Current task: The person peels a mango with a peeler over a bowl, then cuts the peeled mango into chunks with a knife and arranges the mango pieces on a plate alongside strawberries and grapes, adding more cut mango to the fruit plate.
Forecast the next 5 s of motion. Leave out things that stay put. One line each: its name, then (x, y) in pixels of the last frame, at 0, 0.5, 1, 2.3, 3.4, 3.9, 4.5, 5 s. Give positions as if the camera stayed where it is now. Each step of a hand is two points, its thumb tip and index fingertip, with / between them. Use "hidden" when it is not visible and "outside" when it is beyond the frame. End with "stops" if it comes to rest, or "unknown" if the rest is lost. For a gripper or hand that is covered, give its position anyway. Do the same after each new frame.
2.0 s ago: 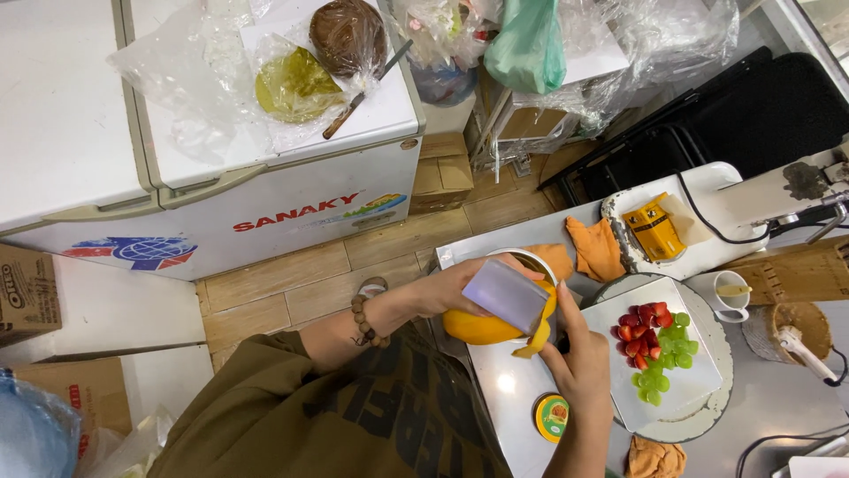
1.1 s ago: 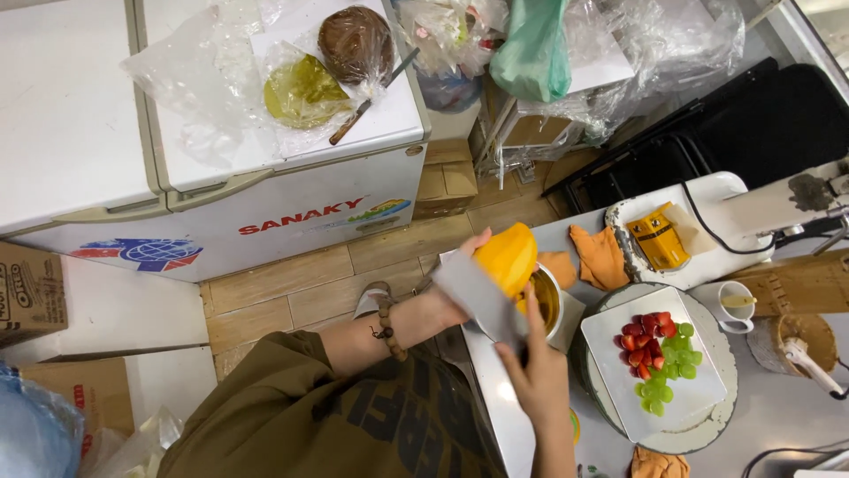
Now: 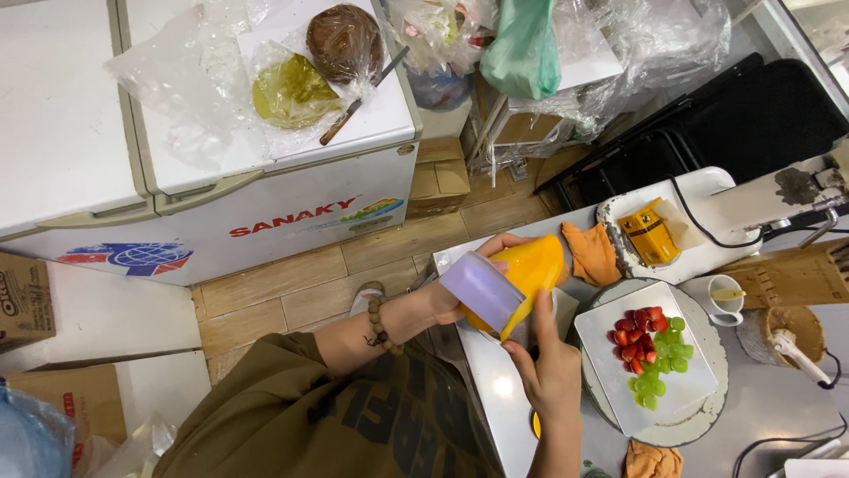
peeled yellow mango: (527, 272) (504, 306) (491, 274) (523, 253) (548, 271) (542, 277) (555, 290) (543, 285)
broad kitchen knife with black handle: (496, 303) (523, 303) (604, 260) (504, 311) (507, 287) (519, 309) (523, 313) (567, 350)
left hand: (506, 263)/(536, 245) (510, 277)/(543, 264) (474, 239)/(524, 253) (503, 220)/(541, 238) (519, 247)/(557, 225) (525, 240)/(574, 250) (540, 255)/(573, 265) (523, 250)/(568, 265)
right hand: (502, 341)/(546, 291) (527, 342)/(569, 292) (575, 314)/(614, 275) (514, 353)/(558, 305) (521, 334)/(599, 283) (528, 348)/(603, 292) (540, 363)/(605, 309) (564, 386)/(637, 344)

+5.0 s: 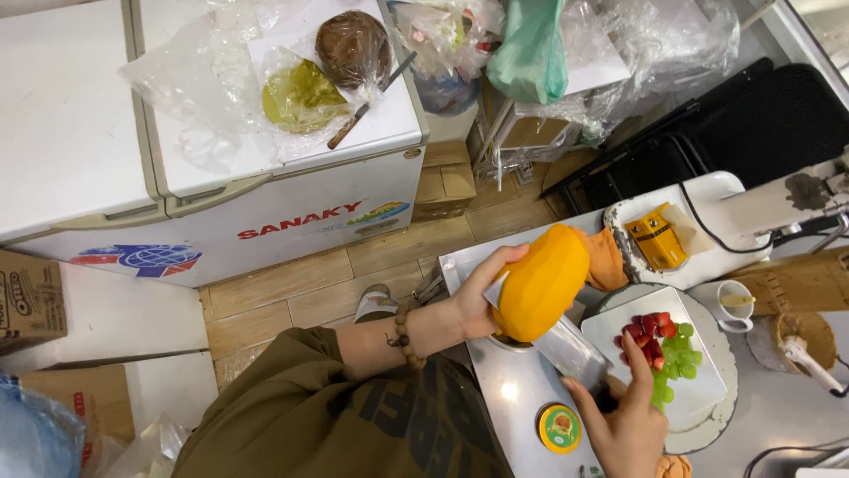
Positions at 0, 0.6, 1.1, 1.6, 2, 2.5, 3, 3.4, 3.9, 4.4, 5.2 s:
peeled yellow mango: (543, 283) (541, 297) (536, 316) (534, 329) (538, 316) (574, 355) (573, 346) (608, 363) (578, 329) (575, 320) (594, 324)
broad kitchen knife with black handle: (568, 348) (566, 342) (571, 352) (572, 349) (583, 358) (615, 406) (708, 448) (636, 408) (624, 361) (627, 360) (616, 364)
left hand: (522, 249)/(568, 263) (523, 261)/(553, 258) (510, 275)/(538, 281) (515, 290)/(541, 301) (520, 330)/(528, 282) (559, 360)/(572, 324) (556, 336)/(582, 350) (596, 356)/(612, 370) (569, 323)/(572, 325) (567, 314)/(570, 318) (597, 338)/(585, 308)
right hand: (566, 384)/(638, 341) (562, 370)/(620, 321) (570, 380)/(614, 335) (563, 371)/(603, 333) (573, 380)/(633, 349) (606, 433)/(669, 423) (665, 452)/(739, 467) (625, 433)/(631, 433) (609, 379)/(621, 383) (613, 382)/(621, 387) (596, 372)/(599, 378)

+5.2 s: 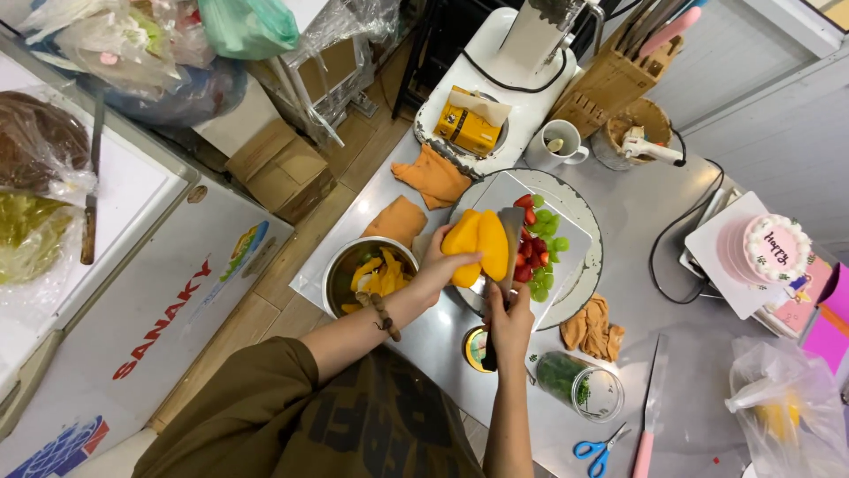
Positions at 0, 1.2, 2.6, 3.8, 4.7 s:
peeled yellow mango: (466, 247) (550, 458) (465, 330) (486, 348) (486, 348)
broad kitchen knife with black handle: (508, 266) (518, 285) (529, 276) (494, 253) (492, 249)
left hand: (478, 254)/(460, 226) outside/(574, 444) (462, 339)/(453, 304) (469, 268)/(489, 236) (470, 269)/(481, 232)
right hand: (494, 286)/(502, 287) (504, 316)/(512, 312) (515, 319)/(532, 292) (483, 294)/(501, 259) (483, 292)/(501, 255)

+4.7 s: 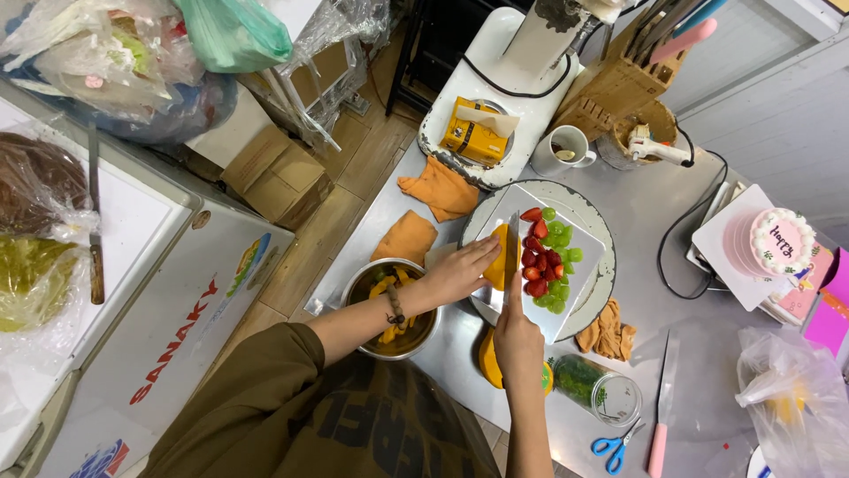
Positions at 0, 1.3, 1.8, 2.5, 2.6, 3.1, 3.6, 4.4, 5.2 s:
broad kitchen knife with black handle: (511, 266) (503, 270) (550, 348) (562, 325) (563, 326) (559, 322) (552, 319) stops
yellow mango slice: (497, 256) (506, 259) (528, 286) (552, 297) stops
left hand: (486, 283)/(497, 245) (488, 282)/(492, 255) (501, 302)/(518, 263) (545, 313)/(562, 288) (545, 313)/(562, 288) (541, 315)/(560, 284) (523, 303)/(541, 280) stops
right hand: (503, 309)/(520, 271) (497, 313)/(513, 278) (532, 380)/(562, 354) (542, 373)/(567, 345) (542, 372)/(568, 342) (541, 360)/(565, 332) (534, 368)/(557, 335) (534, 358)/(560, 328) (527, 356)/(554, 328)

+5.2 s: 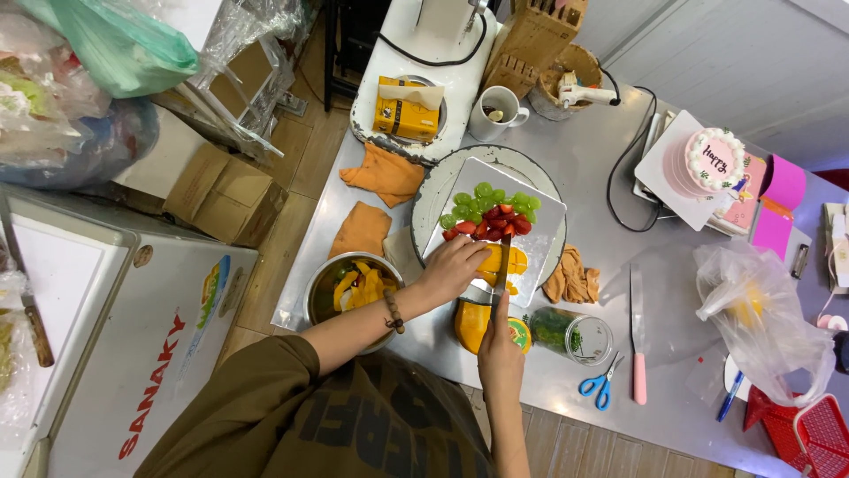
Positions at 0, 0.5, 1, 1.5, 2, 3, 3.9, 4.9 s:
broad kitchen knife with black handle: (501, 281) (500, 282) (500, 279) (498, 281) (497, 282) (506, 305) (490, 339) (504, 315)
left hand: (479, 278)/(487, 250) (487, 279)/(495, 245) (485, 284)/(492, 259) (481, 284)/(489, 260) (480, 278)/(486, 253) (459, 276)/(451, 261) (456, 277)/(455, 264) (475, 273)/(479, 254)
right hand: (489, 326)/(509, 293) (490, 328)/(508, 293) (490, 321)/(509, 288) (490, 326)/(509, 290) (489, 325)/(507, 288) (502, 352)/(520, 315) (506, 365)/(506, 336) (501, 353)/(516, 318)

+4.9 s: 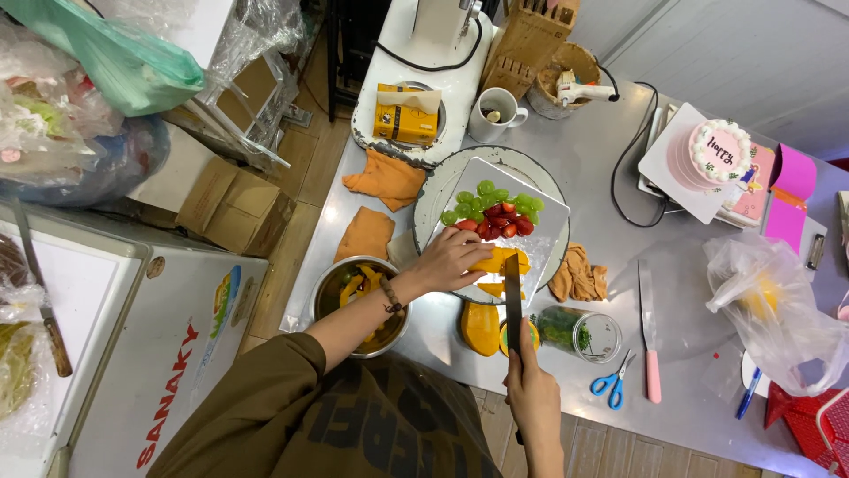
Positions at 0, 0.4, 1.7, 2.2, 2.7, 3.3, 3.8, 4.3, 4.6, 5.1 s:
broad kitchen knife with black handle: (513, 316) (506, 295) (519, 321) (505, 340) (501, 312) (494, 300) (490, 299) (493, 314) (497, 315) (494, 302)
left hand: (484, 274)/(488, 255) (485, 277)/(485, 259) (489, 275)/(496, 251) (486, 275)/(502, 256) (478, 274)/(488, 252) (465, 274)/(477, 257) (476, 272)/(485, 256) (483, 273)/(490, 252) (478, 280)/(482, 254) (470, 272)/(476, 261)
right hand: (511, 355)/(525, 319) (500, 337)/(516, 304) (515, 360)/(534, 323) (507, 382)/(519, 346) (498, 353)/(512, 320) (491, 340)/(504, 307) (488, 343)/(502, 309) (494, 342)/(507, 310) (492, 351)/(511, 315) (488, 340)/(505, 305)

